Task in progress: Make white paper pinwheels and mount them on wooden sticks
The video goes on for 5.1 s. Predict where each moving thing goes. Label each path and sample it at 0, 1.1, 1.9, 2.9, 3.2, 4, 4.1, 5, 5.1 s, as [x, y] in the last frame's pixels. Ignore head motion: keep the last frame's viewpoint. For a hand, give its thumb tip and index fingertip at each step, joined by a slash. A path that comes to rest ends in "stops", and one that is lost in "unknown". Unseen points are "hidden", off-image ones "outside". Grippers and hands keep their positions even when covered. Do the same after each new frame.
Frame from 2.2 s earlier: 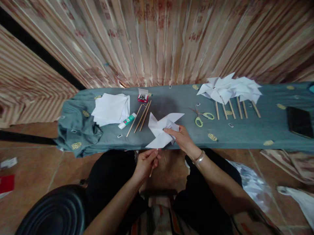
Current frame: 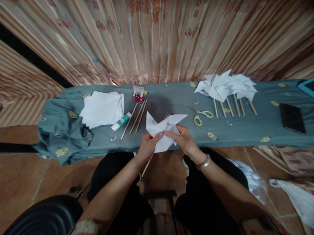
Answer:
white paper pinwheel on a wooden stick: [163, 133] [161, 132] [162, 141] [159, 142] stops
left hand: [166, 133]/[164, 134] [162, 133]/[162, 134] [165, 142]/[165, 142] [165, 143]/[163, 142] [163, 142]/[162, 142] [161, 144]/[161, 143] [159, 143]/[161, 142] [159, 160]/[159, 166] [160, 159]/[160, 167]
right hand: [163, 132]/[167, 133] [161, 135]/[164, 133] [163, 140]/[162, 141] [160, 139]/[159, 141] stops

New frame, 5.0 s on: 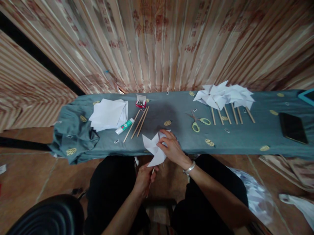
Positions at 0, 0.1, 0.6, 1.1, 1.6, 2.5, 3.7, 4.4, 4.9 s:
white paper pinwheel on a wooden stick: [157, 146] [157, 145] [161, 142] [160, 141] [160, 140] [161, 140] stops
left hand: [157, 163]/[157, 169] [158, 162]/[158, 169] [159, 156]/[159, 165] [159, 156]/[160, 164] [160, 156]/[161, 162] [161, 155]/[162, 163] [161, 156]/[164, 159] stops
right hand: [158, 143]/[158, 145] [159, 143]/[158, 144] [162, 139]/[162, 141] [161, 139]/[162, 129] [161, 139]/[162, 128] [162, 139]/[163, 127] [157, 125]/[156, 116] [164, 142]/[169, 143] [162, 144]/[171, 140]

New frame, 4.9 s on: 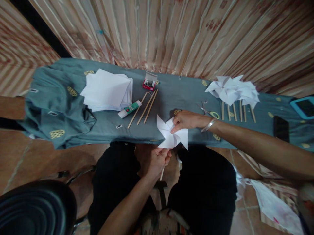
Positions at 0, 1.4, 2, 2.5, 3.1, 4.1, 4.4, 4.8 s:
white paper pinwheel on a wooden stick: [172, 133] [170, 131] [169, 130] [169, 131] [171, 131] [172, 126] [173, 122] [176, 109]
left hand: [172, 147]/[172, 150] [172, 144]/[173, 149] [170, 144]/[173, 149] [170, 144]/[173, 149] [173, 145]/[174, 148] [174, 143]/[172, 153] [176, 140]/[172, 149] [178, 130]/[174, 135]
right hand: [172, 134]/[181, 131] [170, 133]/[179, 132] [169, 133]/[178, 132] [168, 133]/[178, 132] [170, 133]/[181, 131] [173, 127]/[182, 130] [176, 123]/[183, 128] [198, 101]/[196, 112]

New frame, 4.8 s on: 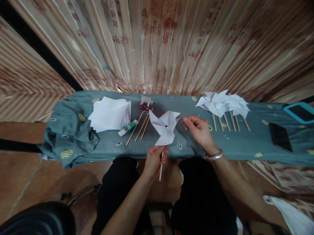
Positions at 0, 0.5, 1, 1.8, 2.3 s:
white paper pinwheel on a wooden stick: [166, 127] [173, 98] [175, 99] [180, 103] [180, 105]
left hand: [168, 145]/[167, 149] [174, 119]/[172, 124] [174, 118]/[174, 122] [177, 127]/[175, 124] [177, 127]/[175, 125]
right hand: [183, 119]/[184, 127] [170, 134]/[170, 143] [165, 136]/[169, 144] [195, 113]/[192, 113] [189, 113]/[187, 118]

